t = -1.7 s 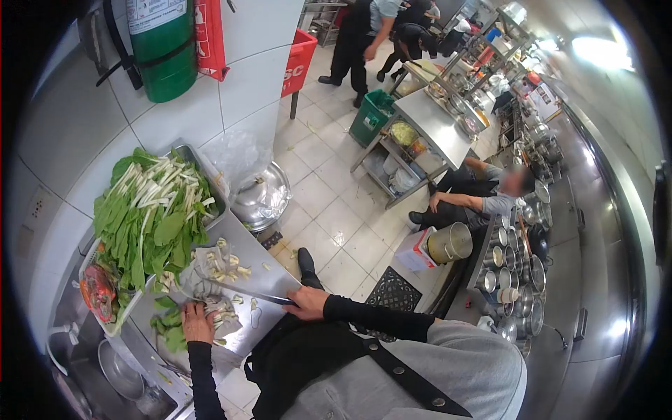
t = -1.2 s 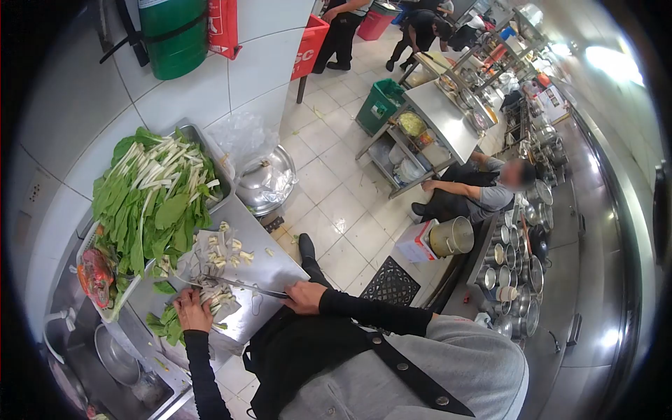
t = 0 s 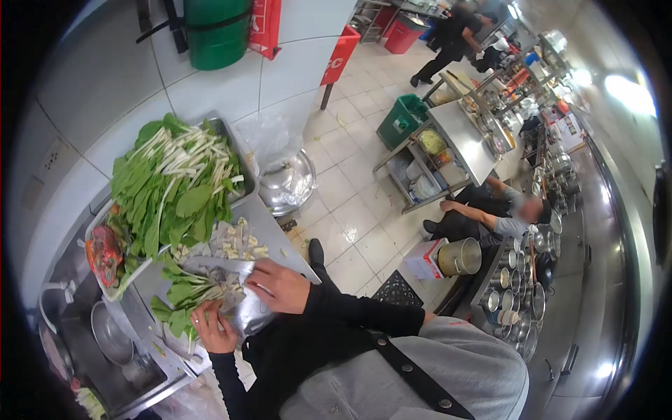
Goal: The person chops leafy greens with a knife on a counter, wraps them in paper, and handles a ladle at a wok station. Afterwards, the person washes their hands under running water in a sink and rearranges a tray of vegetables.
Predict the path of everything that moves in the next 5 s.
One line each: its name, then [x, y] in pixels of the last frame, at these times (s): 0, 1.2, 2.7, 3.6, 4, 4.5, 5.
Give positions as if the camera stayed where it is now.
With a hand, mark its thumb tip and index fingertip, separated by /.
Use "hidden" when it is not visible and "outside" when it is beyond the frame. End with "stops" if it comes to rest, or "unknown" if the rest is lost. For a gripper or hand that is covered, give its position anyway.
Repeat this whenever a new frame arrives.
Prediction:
black-handled kitchen knife: [239, 269] [213, 275] stops
bunch of leafy greens with white stems: [192, 294] [192, 297] [195, 299] [199, 298] [190, 300] [193, 300] [178, 304]
left hand: [218, 316]/[218, 304] [218, 309]/[220, 289] [204, 298]/[202, 283] [217, 300]/[213, 283] [203, 300]/[195, 286] [207, 295]/[200, 278] [180, 293]/[170, 283]
right hand: [257, 289]/[250, 282] outside [241, 286]/[239, 284] [250, 287]/[247, 285] [233, 287]/[229, 284] [242, 289]/[239, 286] [278, 285]/[266, 276]

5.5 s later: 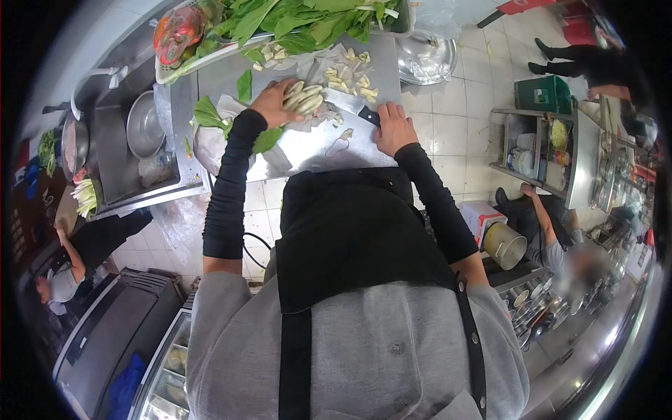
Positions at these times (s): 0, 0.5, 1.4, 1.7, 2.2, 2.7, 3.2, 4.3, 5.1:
black-handled kitchen knife: [351, 105] [344, 101] [357, 111] [365, 118] [387, 114] [351, 104] [353, 103] [350, 103] [328, 109]
bunch of leafy greens with white stems: [286, 110] [292, 125] [284, 101] [282, 99] [287, 99] [285, 100] [297, 104] [289, 100] [281, 114]
left hand: [300, 118]/[293, 80] [288, 98]/[279, 87] [291, 112]/[289, 86] [290, 116]/[288, 90] [296, 110]/[291, 84] [305, 111]/[305, 94] [301, 109]/[293, 86] [302, 112]/[297, 79] [304, 114]/[293, 99]
right hand: [380, 131]/[383, 115] [377, 127]/[379, 108] [380, 135]/[381, 124] [391, 150]/[394, 140] [415, 159]/[422, 163] [371, 141]/[383, 146] [372, 142]/[383, 148] [368, 138]/[380, 143] [355, 150]/[370, 152]

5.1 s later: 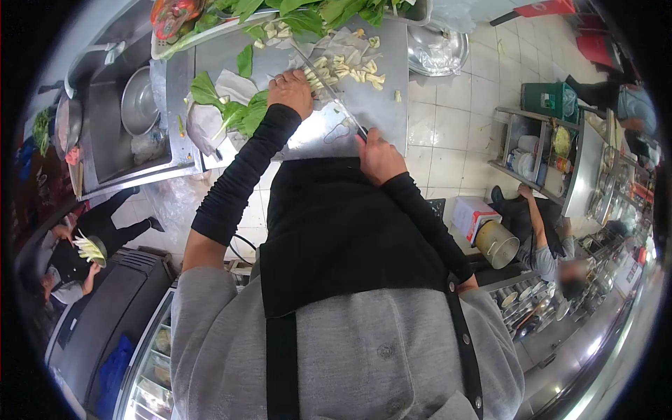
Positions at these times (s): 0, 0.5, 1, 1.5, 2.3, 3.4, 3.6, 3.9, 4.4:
black-handled kitchen knife: [332, 93] [322, 84] [330, 85] [335, 85] [345, 88] [345, 88] [339, 83] [337, 81] [353, 93]
bunch of leafy greens with white stems: [281, 94] [279, 94] [268, 92] [234, 98] outside hidden hidden hidden hidden
loose green leaves: [205, 90] [205, 90] [205, 90] [205, 90] [205, 90] [205, 90] [205, 90] [216, 87] [234, 46]
left hand: [305, 96]/[294, 80] [307, 95]/[296, 81] [275, 87]/[269, 61] [243, 88]/[240, 74] unknown
right hand: [357, 139]/[373, 141] [340, 124]/[353, 125] [355, 130]/[368, 131] [365, 128]/[378, 124] [322, 118]/[319, 103] [381, 122]/[385, 115] [380, 132]/[383, 118] [379, 128]/[382, 109] [387, 128]/[394, 111]

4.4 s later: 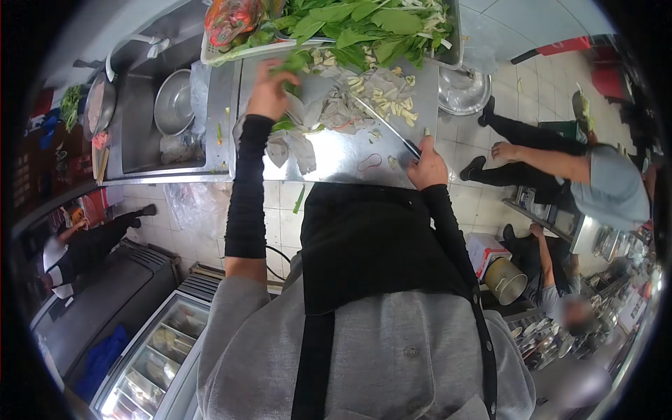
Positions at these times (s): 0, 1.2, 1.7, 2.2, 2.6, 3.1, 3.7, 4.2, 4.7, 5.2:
black-handled kitchen knife: [387, 126] [398, 147] [412, 129] [395, 118] [422, 134] [401, 117] [399, 115] [417, 104] [422, 104] [404, 93]
crumpled grey paper with stem scraps: [344, 108] [344, 108] [344, 108] [344, 108] [344, 108] [349, 95] [351, 104] [345, 107] [349, 111] [347, 117]
loose green leaves: [288, 67] outside hidden hidden hidden hidden hidden hidden hidden hidden
small green leaf with stem: [281, 126] hidden [276, 120] [262, 103] outside hidden hidden hidden hidden hidden
left hand: [277, 89]/[293, 78] outside [258, 128]/[260, 115] [276, 115]/[271, 109] [289, 3]/outside [341, 98]/[313, 73] [359, 63]/[347, 51] [353, 80]/[351, 57] [360, 93]/[364, 78] [343, 107]/[345, 82]
right hand: [417, 162]/[424, 147] [427, 181]/[435, 169] [431, 177]/[436, 164] [421, 167]/[426, 155] [432, 164]/[438, 149] [411, 155]/[415, 136] [416, 150]/[416, 128] [429, 145]/[431, 122] [437, 149]/[439, 127] [420, 112]/[416, 91]

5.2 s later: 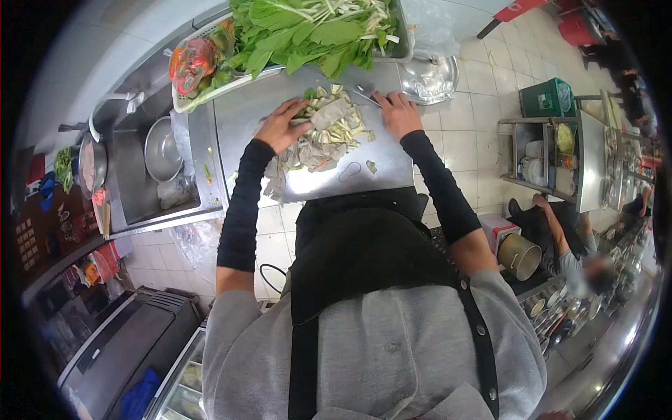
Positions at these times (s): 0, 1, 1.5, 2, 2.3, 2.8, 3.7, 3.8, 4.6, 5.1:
crumpled grey paper with stem scraps: [317, 134] [312, 121] [286, 131] [410, 115] [493, 104] [535, 79] [571, 101] [563, 102] [563, 102] hidden
left hand: [309, 127]/[306, 102] [314, 124]/[294, 103] [287, 124]/[284, 116] [482, 115]/[465, 101] [567, 125]/[559, 110] [590, 87]/[586, 78] [604, 83]/[594, 78] [596, 76]/[587, 70] [553, 96]/[542, 89] [511, 180]/[496, 179]
right hand: [386, 111]/[377, 93] [322, 149]/[316, 100] [295, 150]/[287, 103] [483, 151]/[503, 107] [559, 147]/[581, 122] [588, 100]/[601, 88] [597, 99]/[600, 101] [586, 105]/[589, 108] [556, 97]/[551, 95] [520, 158]/[516, 155]

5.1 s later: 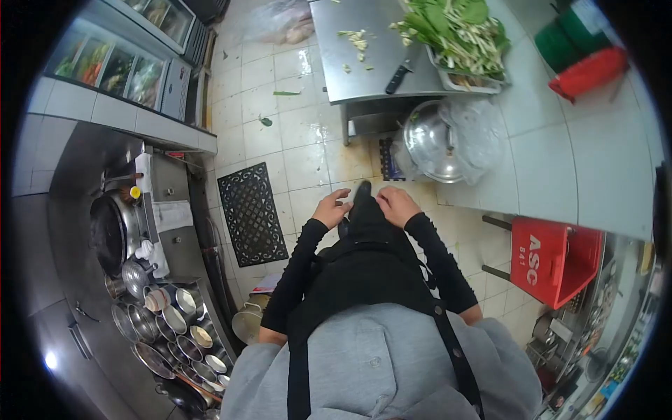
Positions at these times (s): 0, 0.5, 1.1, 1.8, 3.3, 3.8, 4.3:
black-handled kitchen knife: [406, 63] [406, 63] [398, 52] [402, 48] [399, 59] [399, 59] hidden
handful of pale stem trimmings: [357, 42] [357, 42] [357, 42] [361, 45] [351, 135] [388, 226] [453, 330]
left hand: [351, 204]/[348, 190] [312, 110]/[312, 100] [349, 0]/outside [354, 30]/[369, 29] [356, 130]/[361, 131] [399, 234]/[400, 234] [465, 341]/[466, 341]
right hand: [380, 199]/[381, 198] [367, 76]/[374, 67] [383, 73]/[398, 66] [382, 71]/[394, 66] [360, 139]/[370, 133] [398, 239]/[408, 233] [460, 345]/[465, 339]

